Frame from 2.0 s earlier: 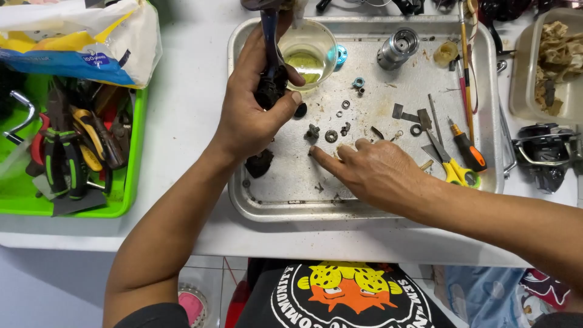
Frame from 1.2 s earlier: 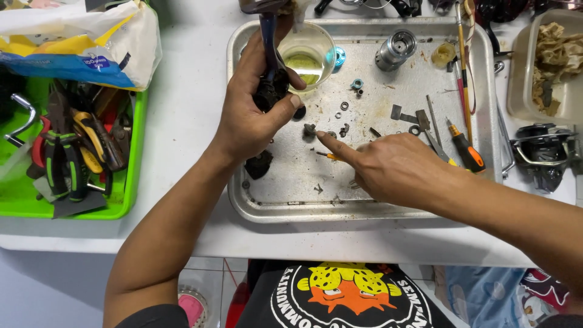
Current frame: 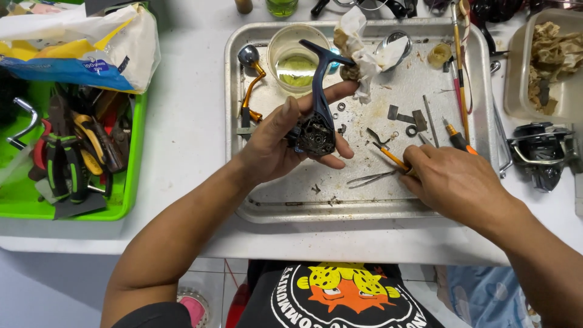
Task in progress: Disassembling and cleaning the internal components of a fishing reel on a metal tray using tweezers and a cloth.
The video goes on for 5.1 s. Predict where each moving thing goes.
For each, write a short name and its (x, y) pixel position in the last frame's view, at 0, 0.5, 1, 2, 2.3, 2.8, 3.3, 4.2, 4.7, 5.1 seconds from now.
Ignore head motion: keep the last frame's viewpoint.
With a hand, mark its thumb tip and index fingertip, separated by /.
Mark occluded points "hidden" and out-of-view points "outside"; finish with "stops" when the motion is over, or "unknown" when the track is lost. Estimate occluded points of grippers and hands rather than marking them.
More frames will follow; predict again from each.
dark blue fishing reel body: (318, 117) (323, 111) (302, 92) (316, 103) (319, 104) (317, 103) (302, 91) (310, 102) (313, 110) (316, 124)
metal tweezers: (372, 178) (372, 178) (362, 180) (343, 124) (343, 122) (345, 121) (375, 156) (441, 142) (433, 150) (433, 150)
stained white tissue: (363, 53) (355, 45) (327, 22) (342, 36) (342, 38) (337, 37) (320, 19) (354, 42) (368, 52) (371, 87)
yellow-orange screwdriver: (400, 163) (412, 175) stops
left hand: (291, 102)/(350, 87) (309, 115)/(344, 84) (287, 90)/(321, 58) (303, 107)/(334, 71) (311, 110)/(338, 74) (310, 107)/(335, 70) (291, 89)/(312, 53) (284, 105)/(339, 76) (276, 98)/(346, 87) (277, 103)/(356, 108)
right hand: (401, 177)/(419, 169) (383, 142)/(393, 127) (369, 185)/(368, 173) (337, 129)/(347, 119) (338, 123)/(351, 120) (342, 125)/(354, 120) (377, 161)/(382, 152) (444, 148)/(449, 137) (444, 150)/(456, 137) (369, 114)/(375, 54)

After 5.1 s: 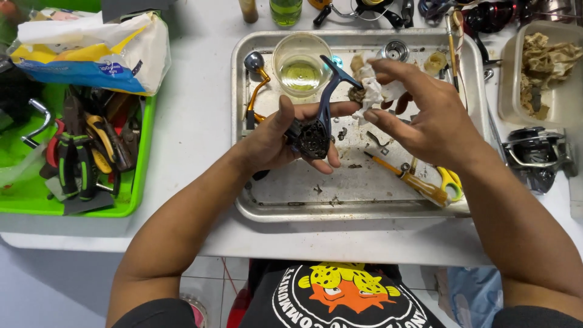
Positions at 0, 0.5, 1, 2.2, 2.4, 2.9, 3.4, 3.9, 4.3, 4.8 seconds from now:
dark blue fishing reel body: (319, 125) (309, 107) (309, 107) (316, 108) (316, 108) (314, 107) (312, 106) (275, 74) (284, 85) (232, 59)
metal tweezers: (430, 153) (430, 153) (437, 156) (326, 125) (324, 125) (321, 125) (325, 128) (339, 144) (323, 149) (381, 113)
stained white tissue: (372, 87) (442, 75) (441, 84) stops
small metal washer: hidden hidden hidden hidden hidden hidden hidden (315, 143) (300, 151) (300, 151)
left hand: (283, 103)/(357, 111) (275, 85)/(345, 83) (273, 85)/(344, 83) (287, 107)/(347, 87) (286, 104)/(346, 87) (281, 96)/(346, 87) (279, 93)/(343, 87) (230, 65)/(295, 43) (238, 70)/(310, 56) (200, 25)/(251, 21)
right hand: (369, 117)/(375, 60) (441, 91)/(454, 75) (440, 170)/(454, 154) (326, 131)/(338, 128) (320, 134)/(336, 127) (328, 130)/(336, 138) (322, 139)/(337, 135) (333, 147)/(343, 147) (327, 155)/(328, 151) (381, 122)/(386, 112)

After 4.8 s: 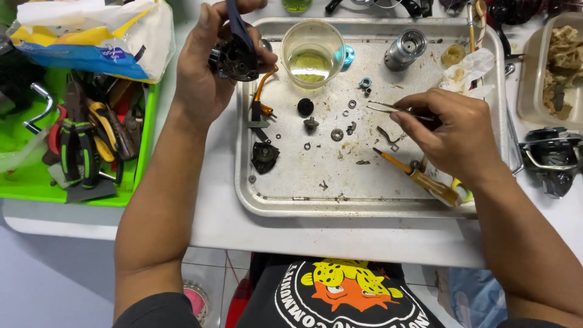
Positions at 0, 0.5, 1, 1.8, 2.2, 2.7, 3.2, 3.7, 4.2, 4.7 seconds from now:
dark blue fishing reel body: (239, 47) (231, 37) (242, 43) (251, 48) (255, 38) (260, 38) (237, 39) (254, 49) (219, 48) (226, 68)
metal tweezers: (394, 108) (404, 101) (447, 72) (464, 55) (474, 50) (493, 42) (474, 49) (468, 52) (465, 53) (450, 63)
left hand: (205, 9)/(259, 7) (201, 3)/(227, 18) (219, 7)/(248, 14) (244, 26)/(253, 13) (257, 54)/(250, 14) (264, 51)/outside (242, 45)/(227, 19) (237, 72)/outside (207, 62)/outside (210, 66)/(199, 9)
right hand: (393, 117)/(398, 106) (399, 106)/(405, 97) (449, 72)/(455, 71) (470, 62)/(477, 61) (478, 58)/(486, 58) (494, 52)/(499, 53) (477, 57)/(486, 58) (471, 61)/(480, 58) (467, 61)/(476, 61) (452, 69)/(461, 68)

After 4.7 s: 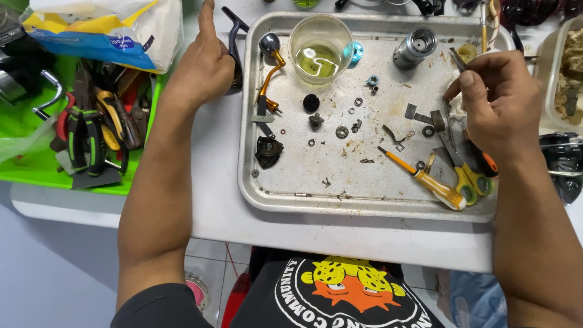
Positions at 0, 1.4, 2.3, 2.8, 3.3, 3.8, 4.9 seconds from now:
metal tweezers: (460, 64) (381, 181) (381, 188) stops
stained white tissue: (458, 102) (458, 102) (458, 102) (484, 84) (491, 113) (489, 116) (501, 73)
left hand: (218, 60)/(209, 1) (213, 37)/(211, 36) (288, 77)/(281, 73) (296, 81)/(288, 79) (373, 129)/(377, 103) (412, 126)/(415, 91) (305, 94)/(303, 64)
right hand: (462, 70)/(471, 70) (380, 188)/(382, 181) (513, 88)/(521, 65) (469, 105)/(478, 88) (478, 114)/(471, 104) (503, 103)/(439, 77) (466, 90)/(512, 60)

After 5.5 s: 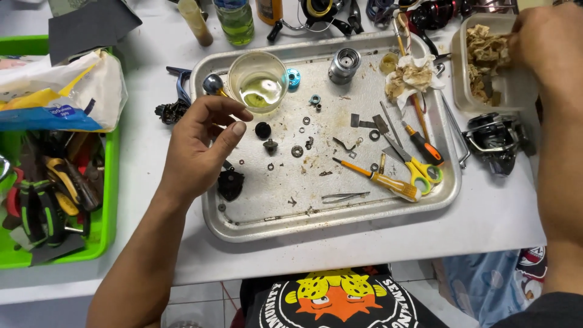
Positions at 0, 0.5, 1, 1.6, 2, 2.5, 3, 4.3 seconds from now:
crumpled brown greasy tissue: (489, 47) (464, 71) (392, 136) (350, 129) (325, 128) (294, 161) (304, 159) (313, 161)
small round metal gear: (297, 151) (297, 151) (297, 151) (297, 151) (297, 151) (291, 151) (286, 141) hidden
left hand: (242, 125)/(239, 111) (274, 123)/(274, 113) (375, 126)/(396, 90) (328, 119)/(334, 109) (278, 124)/(275, 124) (258, 122)/(257, 120) (270, 133)/(270, 127) (311, 178)/(297, 146)

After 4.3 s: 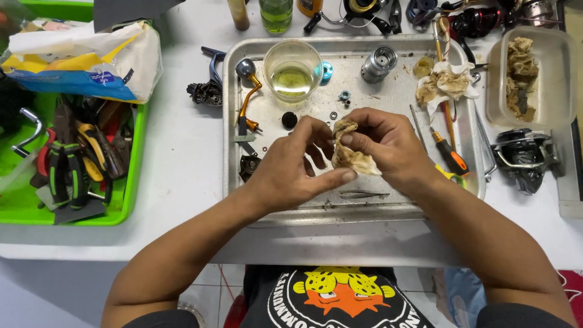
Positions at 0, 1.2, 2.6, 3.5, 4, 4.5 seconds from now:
crumpled brown greasy tissue: (352, 153) (334, 148) (339, 157) (339, 157) (342, 166) (344, 156)
left hand: (344, 171)/(332, 138) (334, 151)/(329, 131) (334, 152)/(329, 136) (330, 152)/(330, 146) (330, 155)/(331, 154) (334, 153)/(325, 135)
right hand: (339, 136)/(336, 130) (338, 148)/(343, 149) (340, 147)/(338, 143) (340, 142)/(337, 144) (345, 153)/(342, 159) (347, 146)/(347, 147)

